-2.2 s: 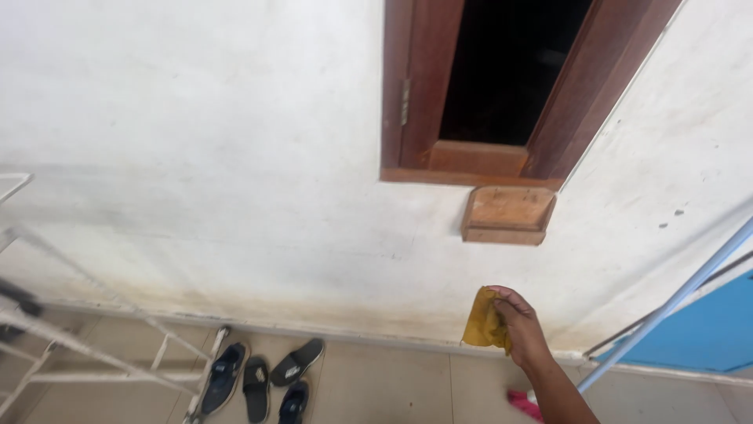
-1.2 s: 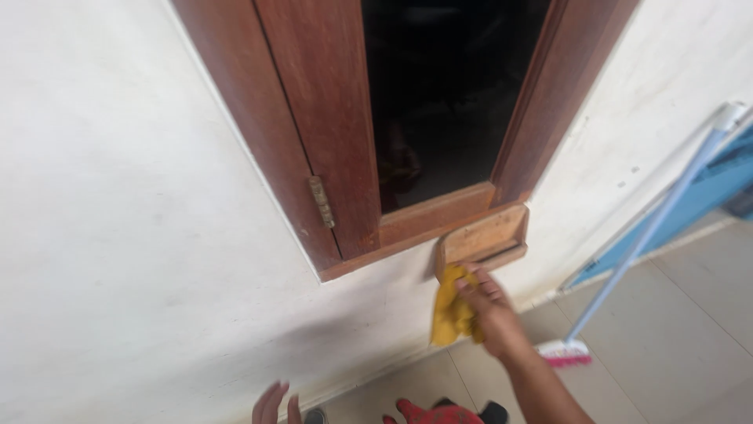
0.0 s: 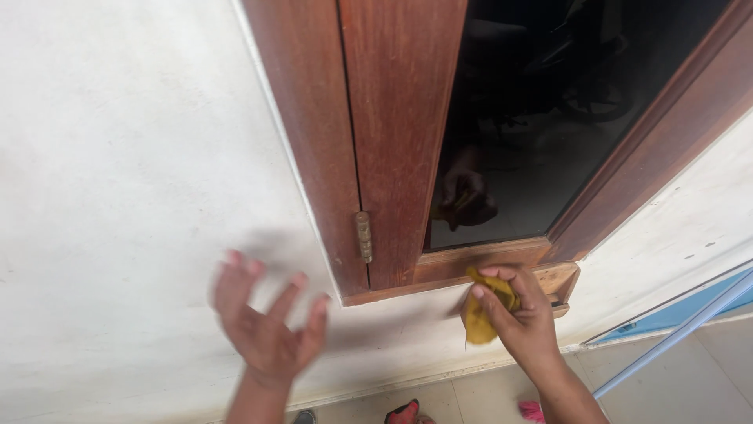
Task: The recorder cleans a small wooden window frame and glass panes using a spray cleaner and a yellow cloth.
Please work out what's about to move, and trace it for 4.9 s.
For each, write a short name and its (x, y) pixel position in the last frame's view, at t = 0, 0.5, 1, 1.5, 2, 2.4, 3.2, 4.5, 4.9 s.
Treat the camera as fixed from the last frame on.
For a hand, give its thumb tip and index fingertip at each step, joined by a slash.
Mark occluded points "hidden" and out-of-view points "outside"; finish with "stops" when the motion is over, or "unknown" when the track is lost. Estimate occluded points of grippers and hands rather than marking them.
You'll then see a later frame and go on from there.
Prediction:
yellow cloth: (486, 306) (468, 256) (450, 247) (449, 246) (449, 246) (485, 253) (438, 259) (419, 266) (415, 260)
left hand: (326, 295)/(303, 274) (262, 222)/(232, 204) (260, 226)/(234, 206) (255, 225)/(233, 205) (253, 225)/(234, 205) stops
right hand: (479, 292)/(478, 276) (471, 259)/(469, 244) (452, 267)/(455, 243) (452, 247)/(462, 240) (447, 264)/(452, 245) (445, 263)/(431, 244) (424, 259)/(435, 252) (418, 266)/(426, 257) (416, 271)/(413, 255)

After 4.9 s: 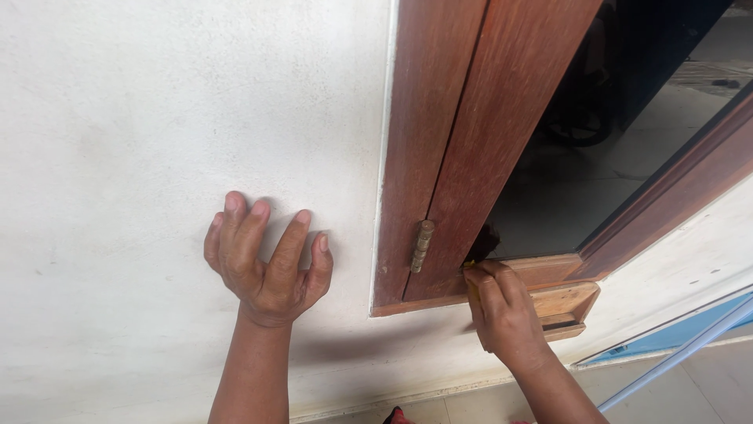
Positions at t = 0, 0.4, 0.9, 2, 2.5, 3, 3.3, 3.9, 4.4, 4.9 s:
yellow cloth: (471, 274) (482, 291) (476, 294) (468, 270) hidden hidden hidden hidden hidden (587, 279)
left hand: (321, 235)/(306, 214) (321, 236)/(309, 215) (321, 236)/(308, 215) (319, 232)/(306, 212) (314, 229)/(302, 210) (447, 264)/(466, 240) (476, 266)/(495, 229) (476, 279)/(494, 231) stops
right hand: (470, 285)/(470, 270) (473, 287)/(479, 270) (475, 283)/(475, 278) (479, 274)/(478, 266) (496, 271)/(496, 267) (561, 269)/(570, 270) (557, 282)/(562, 272) (580, 280)/(586, 266) (601, 274)/(605, 269) (592, 277)/(601, 269)

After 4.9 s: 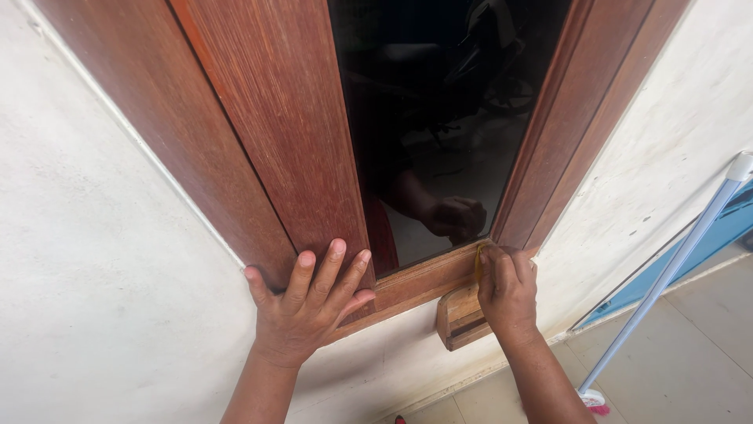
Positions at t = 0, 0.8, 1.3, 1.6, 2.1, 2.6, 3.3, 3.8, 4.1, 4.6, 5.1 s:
yellow cloth: (481, 264) (430, 296) (472, 261) (445, 255) (476, 237) (481, 249) (451, 285) (379, 285) (369, 285) (454, 257) (472, 277)
left hand: (372, 299)/(365, 253) (337, 292)/(361, 254) (345, 292)/(358, 256) (345, 289)/(360, 255) (346, 292)/(359, 255) (348, 290)/(359, 257) (341, 287)/(355, 249) (343, 289)/(353, 255) (340, 287)/(356, 253) (345, 289)/(359, 255) (347, 287)/(360, 253)
right hand: (486, 260)/(489, 251) (386, 304)/(374, 286) (474, 257)/(476, 250) (450, 278)/(440, 262) (483, 252)/(477, 239) (485, 255)/(486, 241) (455, 266)/(451, 255) (371, 298)/(367, 289) (384, 308)/(368, 286) (466, 271)/(453, 256) (477, 263)/(470, 257)

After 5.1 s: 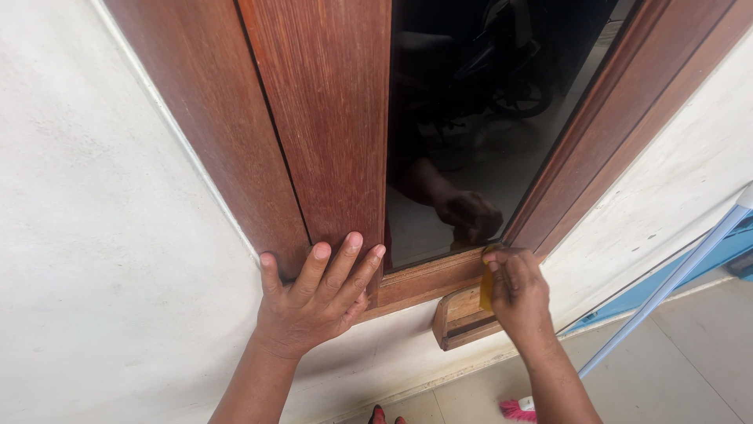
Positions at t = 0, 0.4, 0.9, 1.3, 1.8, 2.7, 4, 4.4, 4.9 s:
yellow cloth: (488, 283) (490, 278) (476, 283) (443, 295) (409, 275) (506, 283) (498, 281) (487, 287) (472, 294)
right hand: (495, 269)/(489, 263) (496, 265)/(496, 257) (484, 274)/(478, 263) (453, 286)/(443, 274) (425, 297)/(410, 278) (513, 271)/(511, 261) (508, 263)/(515, 257) (506, 269)/(508, 256) (474, 282)/(474, 271)

